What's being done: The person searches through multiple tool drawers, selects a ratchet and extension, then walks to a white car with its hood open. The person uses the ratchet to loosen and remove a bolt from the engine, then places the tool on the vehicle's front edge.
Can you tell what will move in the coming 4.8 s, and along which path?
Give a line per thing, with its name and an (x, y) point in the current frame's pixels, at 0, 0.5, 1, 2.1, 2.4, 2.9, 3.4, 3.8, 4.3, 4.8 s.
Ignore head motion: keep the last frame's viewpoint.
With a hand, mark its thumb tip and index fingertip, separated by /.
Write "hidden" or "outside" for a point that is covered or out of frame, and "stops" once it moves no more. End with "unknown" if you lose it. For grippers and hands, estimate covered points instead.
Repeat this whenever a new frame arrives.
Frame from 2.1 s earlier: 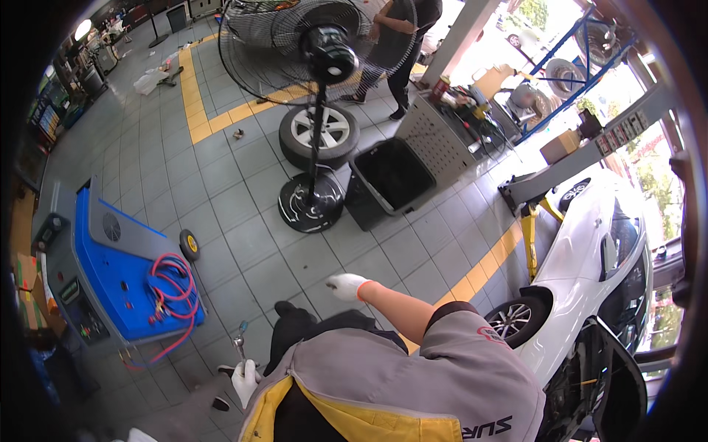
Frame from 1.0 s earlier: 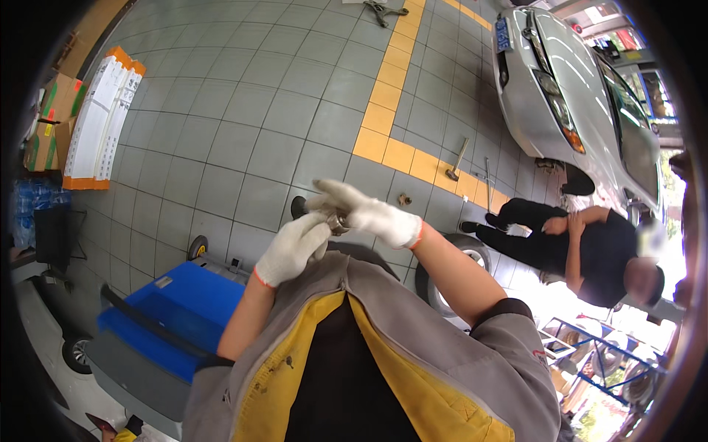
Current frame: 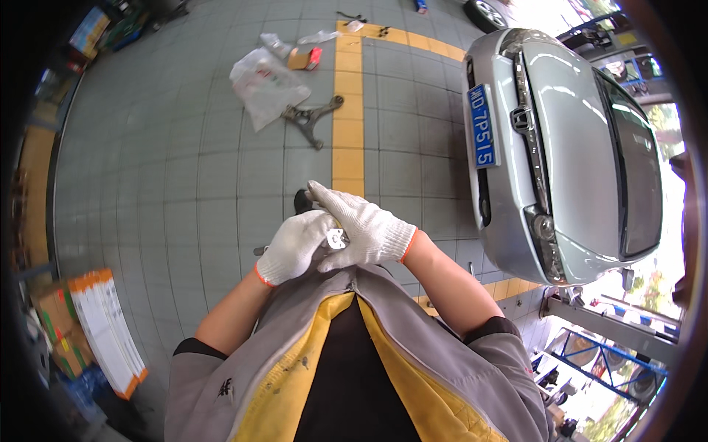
ratchet wrench with extension bar: (336, 238) (399, 24) outside outside outside outside outside outside outside outside
left hand: (329, 213)/(338, 230) (396, 9)/(401, 24) outside outside outside outside outside outside outside outside
right hand: (323, 268)/(315, 183) (391, 27)/(390, 6) outside outside outside outside outside outside outside outside

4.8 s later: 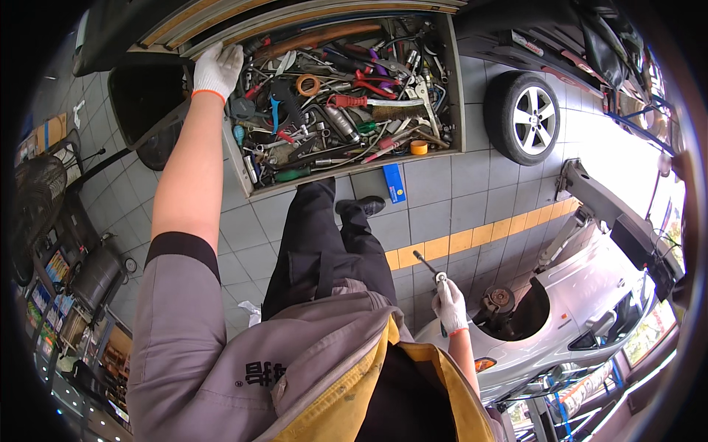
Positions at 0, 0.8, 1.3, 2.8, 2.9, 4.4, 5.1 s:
ratchet wrench with extension bar: (440, 278) (437, 278) (440, 280) (480, 235) (483, 236) (577, 256) (586, 236)
gray drawer of red pliers: (326, 19) (332, 68) (333, 76) (376, 26) (374, 25) hidden (378, 13)
black drawer with hoses and orange knife: (543, 71) (543, 71) (543, 71) (543, 71) (543, 71) (555, 75) (530, 114)
left hand: (217, 45)/(224, 44) (269, 161)/(270, 163) (273, 173)/(278, 179) (449, 101)/(438, 88) (452, 93)/(440, 81) (482, 50)/(485, 53) (488, 156)/(485, 171)
right hand: (442, 281)/(434, 285) (438, 281)/(431, 286) (441, 280)/(435, 289) (476, 245)/(470, 247) (481, 243)/(474, 245) (574, 258)/(574, 263) (585, 243)/(584, 246)

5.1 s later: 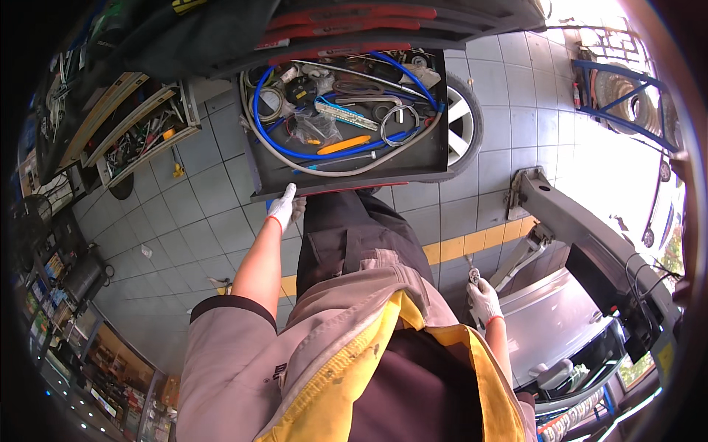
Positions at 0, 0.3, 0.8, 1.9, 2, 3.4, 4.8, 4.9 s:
ratchet wrench with extension bar: (473, 274) (478, 273) (464, 281) (465, 243) (465, 245) (453, 248) stops
black drawer with hoses and orange knife: (345, 122) (347, 122) (358, 200) stops
black drawer with teal box and tape: (348, 50) (348, 50) (348, 53) (345, 117) stops
black drawer with blue hose and screwdriver: (348, 27) (348, 27) (348, 27) (348, 27) (348, 27) (355, 121) hidden hidden
black drawer with papers: (348, 12) (348, 12) (348, 12) (348, 12) (348, 12) (348, 12) (351, 121) (347, 126)
left hand: (293, 183)/(300, 198) (290, 184)/(290, 200) (224, 69)/(230, 71) (252, 150)/(257, 161) (222, 106)/(235, 111) (236, 156)/(245, 169) (243, 219)/(260, 240) (243, 216)/(264, 236)
right hand: (469, 285)/(469, 288) (472, 282)/(471, 288) (458, 289)/(458, 296) (459, 254)/(460, 260) (460, 256)/(460, 262) (446, 257)/(446, 261) (448, 251)/(448, 255) (447, 250)/(447, 255)

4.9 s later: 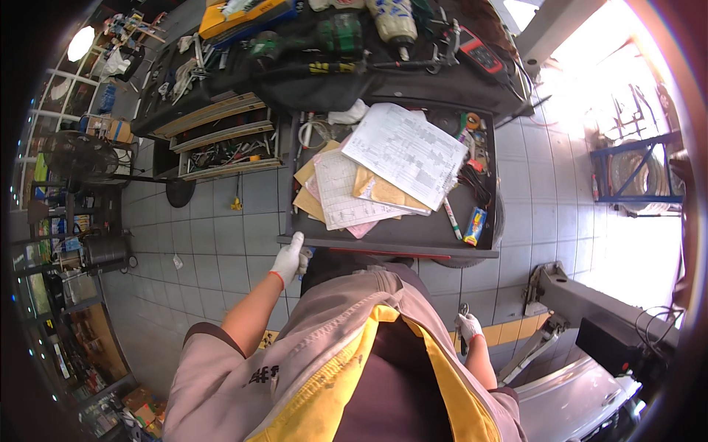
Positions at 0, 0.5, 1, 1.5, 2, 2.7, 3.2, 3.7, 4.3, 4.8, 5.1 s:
ratchet wrench with extension bar: (464, 311) (393, 251) (263, 221) hidden hidden (208, 305) stops
gray drawer of jumbled tools: (229, 154) (229, 154) (229, 154) (233, 165) (228, 171) (232, 182) stops
black drawer with papers: (389, 177) (376, 131) hidden hidden hidden hidden hidden hidden hidden hidden hidden
left hand: (298, 231)/(308, 254) (345, 215)/(345, 211) (257, 228)/(265, 237) (257, 329)/(264, 342) (251, 336)/(258, 348) (206, 310)/(209, 317) (202, 306)/(209, 318) (200, 308)/(206, 318) (199, 307)/(205, 314) (207, 312)/(209, 318) (205, 307)/(207, 312)
right hand: (457, 316)/(457, 320) (389, 260)/(397, 257) (262, 202)/(262, 193) (282, 185)/(286, 180) (273, 195)/(285, 192) (278, 224)/(288, 225) stops

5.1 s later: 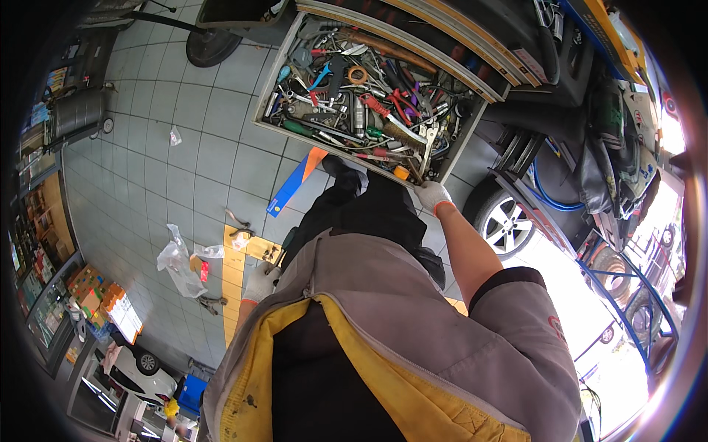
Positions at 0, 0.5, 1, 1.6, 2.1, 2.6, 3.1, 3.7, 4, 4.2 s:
ratchet wrench with extension bar: (275, 261) (275, 257) hidden hidden hidden (338, 290) (328, 311) (277, 263) (211, 244) (176, 231)
gray drawer of jumbled tools: (371, 101) (370, 99) (376, 97) (380, 77) (374, 63) (369, 49) hidden hidden hidden hidden
left hand: (279, 270)/(275, 273) (278, 265)/(277, 268) (285, 250)/(283, 254) (303, 241)/(301, 243) (328, 284)/(330, 283) (337, 288)/(345, 285) (328, 309)/(334, 307) (274, 261)/(280, 258) (212, 248)/(217, 245) (177, 232)/(181, 233)
right hand: (414, 187)/(419, 190) (412, 190)/(417, 189) (450, 133)/(446, 136) (441, 151)/(443, 152) (430, 120)/(432, 116) (391, 100)/(394, 100) (297, 136)/(293, 134) (153, 140)/(157, 135) (148, 122)/(155, 116) (164, 94)/(170, 91)

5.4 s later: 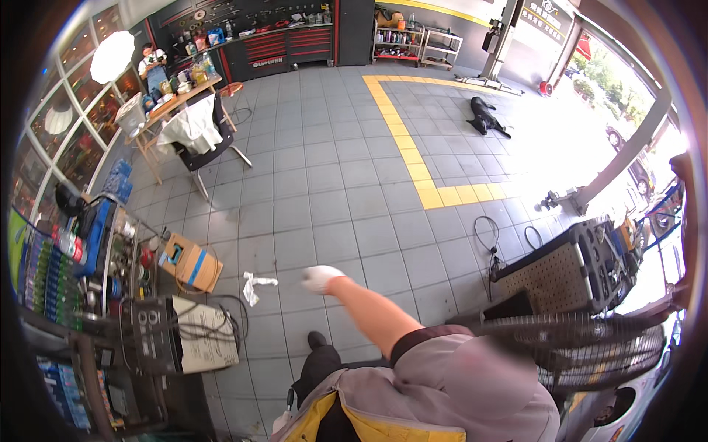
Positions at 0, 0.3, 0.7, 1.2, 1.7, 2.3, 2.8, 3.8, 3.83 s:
ratchet wrench with extension bar: (290, 402) (248, 328) (272, 204) (304, 109) (326, 78) (329, 55) (354, 45) (377, 35) (377, 35)
left hand: (291, 411)/(293, 418) (249, 334)/(245, 342) (276, 208)/(272, 215) (301, 111)/(298, 113) (324, 77)/(320, 79) (329, 55)/(326, 56) (354, 44)/(352, 46) (376, 33)/(375, 33) (377, 33)/(376, 33)
right hand: (309, 286)/(313, 285) (434, 255)/(439, 261) (384, 184)/(387, 190) (391, 111)/(393, 117) (395, 82)/(394, 86) (395, 65)/(394, 67) (402, 46)/(404, 50) (414, 40)/(414, 42) (415, 39)/(415, 41)

